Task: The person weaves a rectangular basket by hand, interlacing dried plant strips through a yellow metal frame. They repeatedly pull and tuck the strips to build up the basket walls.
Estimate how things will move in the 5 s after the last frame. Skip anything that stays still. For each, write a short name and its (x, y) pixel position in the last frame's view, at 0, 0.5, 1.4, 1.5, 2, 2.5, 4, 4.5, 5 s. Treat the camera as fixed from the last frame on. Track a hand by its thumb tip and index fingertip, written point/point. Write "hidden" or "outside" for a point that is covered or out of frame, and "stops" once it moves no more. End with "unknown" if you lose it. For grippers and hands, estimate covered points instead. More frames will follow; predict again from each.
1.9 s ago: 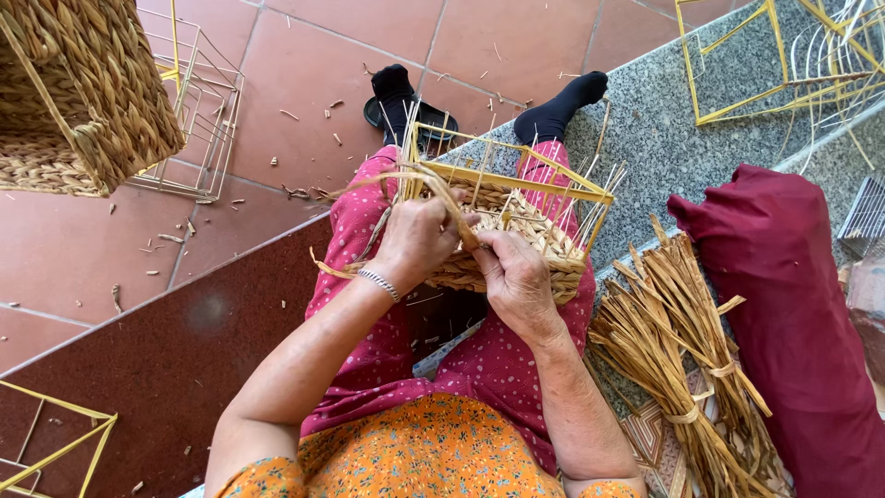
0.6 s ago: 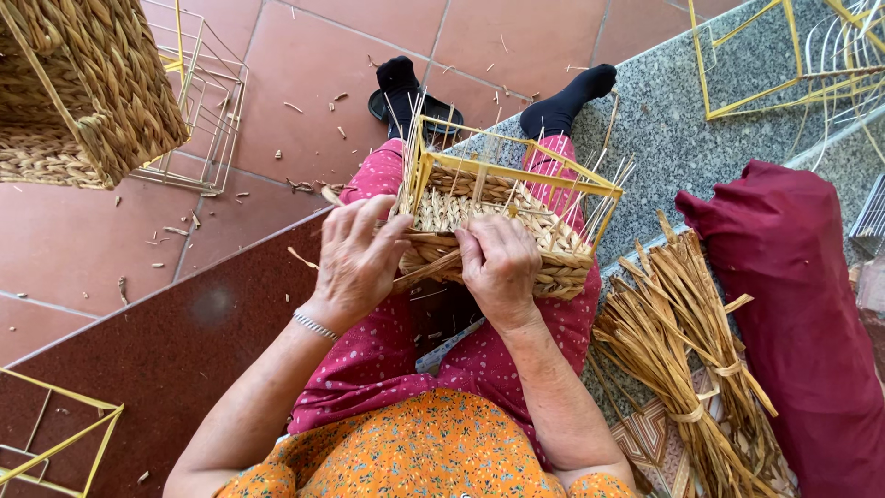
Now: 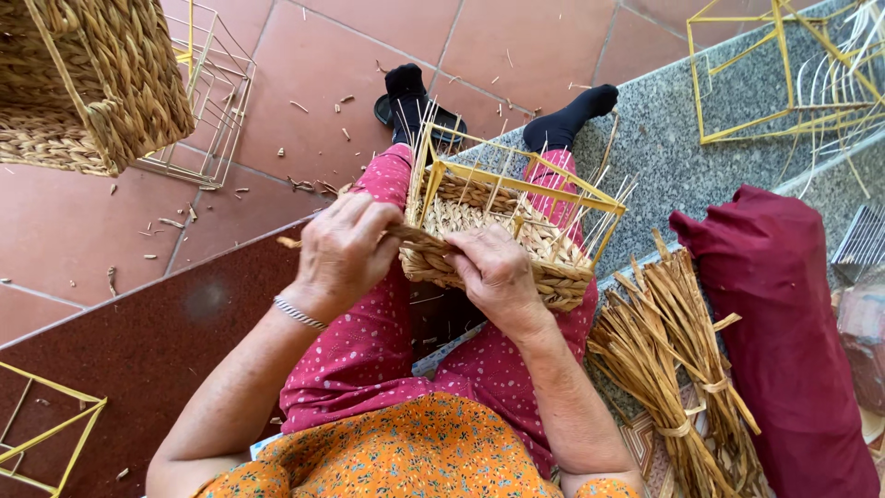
partly woven basket with yellow frame: (505, 232) (508, 234) (508, 228) (512, 226) (518, 228) (524, 232) (497, 216) stops
left hand: (400, 229)/(396, 217) (436, 231)/(437, 206) (414, 240)/(414, 205) (413, 236)/(405, 226) (419, 223)/(420, 220) (427, 232)/(424, 216) (429, 242)/(432, 231) (399, 273)/(388, 267) (417, 227)/(426, 208)
right hand: (454, 257)/(449, 236) (468, 251)/(464, 240) (453, 233)/(459, 234) (454, 222)/(458, 230) (662, 309)/(666, 305) (657, 321)/(663, 321) (453, 231)/(455, 229) (439, 219)/(428, 207) (442, 223)/(453, 204)

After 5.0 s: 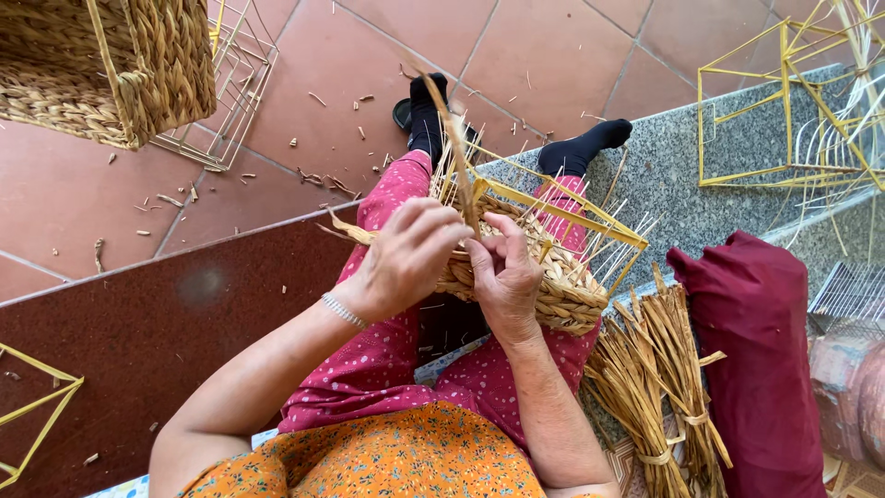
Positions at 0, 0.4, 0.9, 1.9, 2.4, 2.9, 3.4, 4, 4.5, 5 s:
partly woven basket with yellow frame: (526, 249) (525, 255) (521, 251) (516, 252) (516, 255) (528, 215) (520, 222) (496, 233) (487, 232) (503, 237)
left hand: (451, 242)/(466, 226) (462, 227)/(480, 216) (418, 226)/(418, 212) (387, 275)/(389, 267) (430, 213)/(421, 207) (373, 216)/(375, 205) (425, 229)/(395, 178) (492, 296)/(495, 283) (572, 263)/(562, 258) (561, 315)/(571, 288)
right hand: (469, 241)/(483, 224) (438, 255)/(459, 245) (459, 247)/(463, 231) (448, 244)/(454, 236) (442, 244)/(459, 241) (549, 207)/(575, 214) (627, 275)/(628, 253) (581, 288)/(589, 276) (585, 290)/(585, 283) (577, 285)/(579, 279)

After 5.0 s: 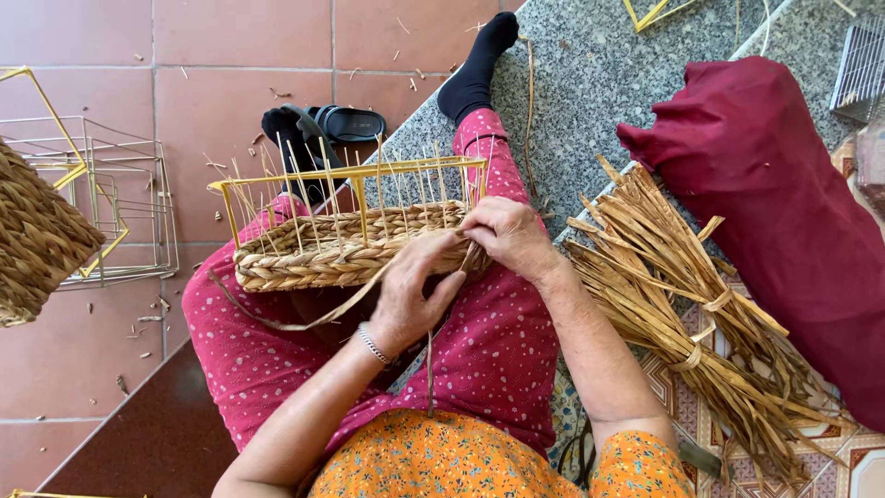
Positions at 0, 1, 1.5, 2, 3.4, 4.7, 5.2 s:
left hand: (455, 270)/(452, 238) (479, 245)/(474, 203) (418, 218)/(415, 210) (444, 210)/(442, 190) (408, 269)/(399, 247) (398, 256)/(387, 219) (405, 278)/(391, 254)
right hand: (468, 225)/(466, 219) (473, 208)/(469, 203) (455, 233)/(447, 218) (461, 230)/(454, 220) (435, 216)/(424, 211) (429, 231)/(424, 227) (422, 214)/(409, 210)

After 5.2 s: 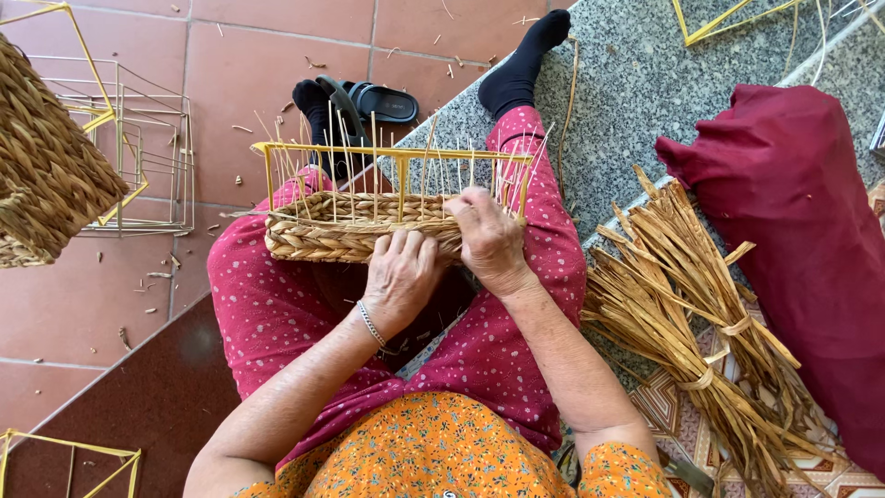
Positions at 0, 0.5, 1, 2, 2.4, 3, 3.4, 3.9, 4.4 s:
left hand: (439, 270)/(429, 245) (428, 271)/(416, 256) (433, 236)/(442, 229) (400, 233)/(408, 223) (401, 257)/(405, 246) (425, 214)/(417, 192) (379, 211)/(406, 230) (398, 233)/(407, 220) (413, 222)/(405, 217)
right hand: (464, 209)/(453, 203) (464, 250)/(450, 221) (460, 226)/(460, 219) (448, 222)/(454, 222) (443, 212)/(428, 206) (442, 228)/(438, 219) (442, 218)/(440, 210) (427, 231)/(432, 223) (648, 273)/(664, 252)

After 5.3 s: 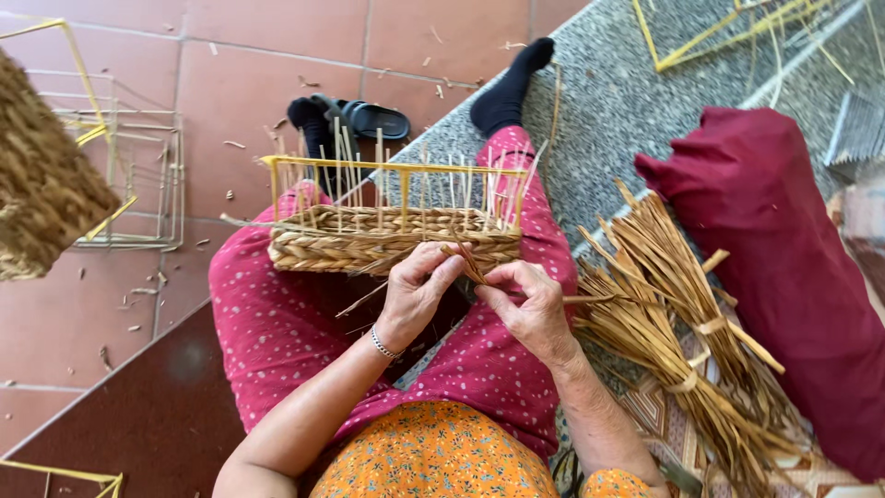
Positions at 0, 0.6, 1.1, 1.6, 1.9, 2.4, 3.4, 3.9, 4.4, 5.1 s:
partly woven basket with yellow frame: (396, 224) (391, 229) (389, 223) (382, 208) (385, 210) (379, 212) (398, 222) (397, 223) (394, 222) (387, 221)
dried plant strip: (532, 295) (403, 319) (120, 267) (310, 238) (311, 240) (304, 238) (311, 239) (307, 246) (294, 245) (297, 276)
left hand: (461, 263)/(467, 247) (329, 241)/(345, 258) (244, 247)/(249, 224) (419, 237)/(414, 233) (404, 246)/(408, 233) (387, 256)/(382, 246) (402, 217)/(407, 204) (398, 226)/(394, 219) (364, 233)/(361, 225) (355, 287)/(349, 280)
right hand: (482, 290)/(492, 278) (450, 291)/(449, 282) (426, 236)/(429, 219) (432, 247)/(434, 241) (427, 223)/(431, 211) (432, 258)/(406, 232) (418, 213)/(418, 210) (424, 229)/(420, 225) (408, 233)/(412, 224) (412, 243)/(395, 227)

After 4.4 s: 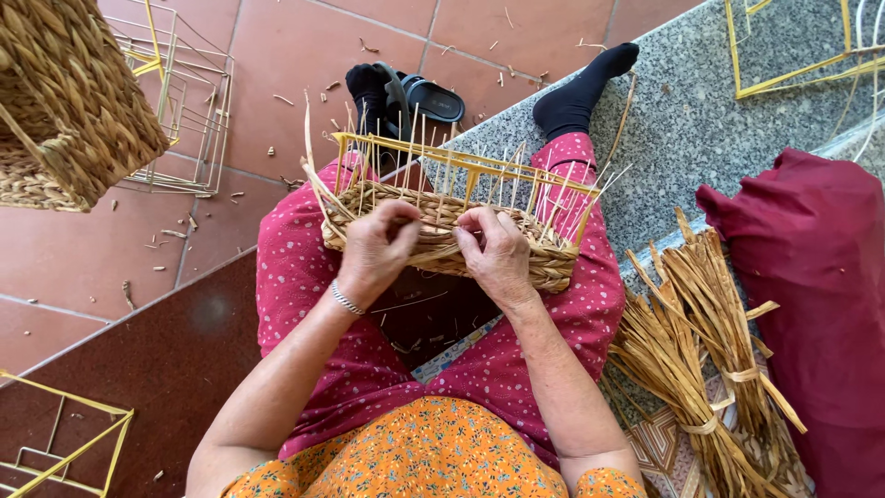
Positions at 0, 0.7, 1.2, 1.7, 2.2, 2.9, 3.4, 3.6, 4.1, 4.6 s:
dried plant strip: (346, 219) (343, 251) (351, 212) (334, 255) (344, 269) (348, 246) (348, 254) (353, 254) (344, 235) (343, 235)
left hand: (418, 222)/(417, 213) (397, 274)/(393, 266) (389, 215)/(398, 203) (381, 269)/(394, 233) (402, 288)/(405, 270) (393, 244)/(397, 228) (441, 279)/(442, 251) (432, 273)/(457, 243) (438, 223)/(441, 213) (439, 244)/(441, 230)
right hand: (460, 229)/(466, 222) (463, 242)/(450, 222) (455, 231)/(450, 220) (457, 229)/(452, 213) (472, 228)/(469, 226) (475, 258)/(470, 243) (475, 261)/(464, 240) (473, 257)/(462, 242) (451, 248)/(450, 234) (462, 253)/(459, 245)

